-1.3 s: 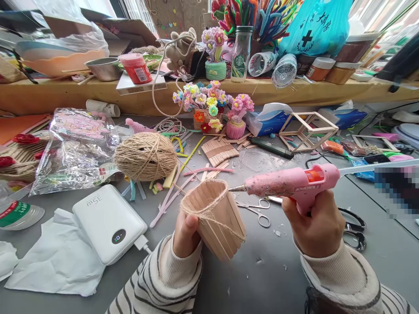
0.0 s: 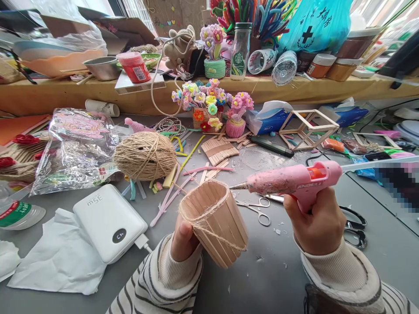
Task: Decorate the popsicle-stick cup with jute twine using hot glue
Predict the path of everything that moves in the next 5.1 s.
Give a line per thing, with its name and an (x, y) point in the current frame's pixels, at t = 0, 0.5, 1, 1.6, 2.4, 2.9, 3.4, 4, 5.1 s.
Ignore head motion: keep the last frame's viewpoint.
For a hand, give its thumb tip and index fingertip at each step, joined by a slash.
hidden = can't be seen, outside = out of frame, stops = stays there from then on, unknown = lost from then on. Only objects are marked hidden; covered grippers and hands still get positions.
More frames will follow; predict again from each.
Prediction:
popsicle-stick cup: (215, 223) (216, 224) (213, 225) (211, 222) (212, 217) (214, 221) (215, 225) (216, 225) (218, 233)
pink hot glue gun: (298, 181) (297, 182) (284, 167) (258, 162) (254, 162) stops
jute twine strand: (218, 236) (219, 240) (216, 238) (213, 228) (219, 211) (227, 198) (224, 197) (225, 197) (234, 201)
left hand: (187, 220)/(210, 188) (186, 221)/(211, 188) (176, 218)/(211, 189) (175, 210)/(208, 187) (188, 206)/(214, 185) (191, 207)/(216, 185) (187, 208)/(216, 188) (185, 206)/(216, 187) (194, 211)/(228, 193)
right hand: (291, 192)/(304, 207) (289, 192)/(302, 206) (272, 179)/(284, 178) (252, 165)/(262, 168) (247, 223)/(248, 230) (255, 187)/(260, 193) (246, 185)/(252, 188) (247, 188)/(249, 190) (259, 190)/(263, 193)

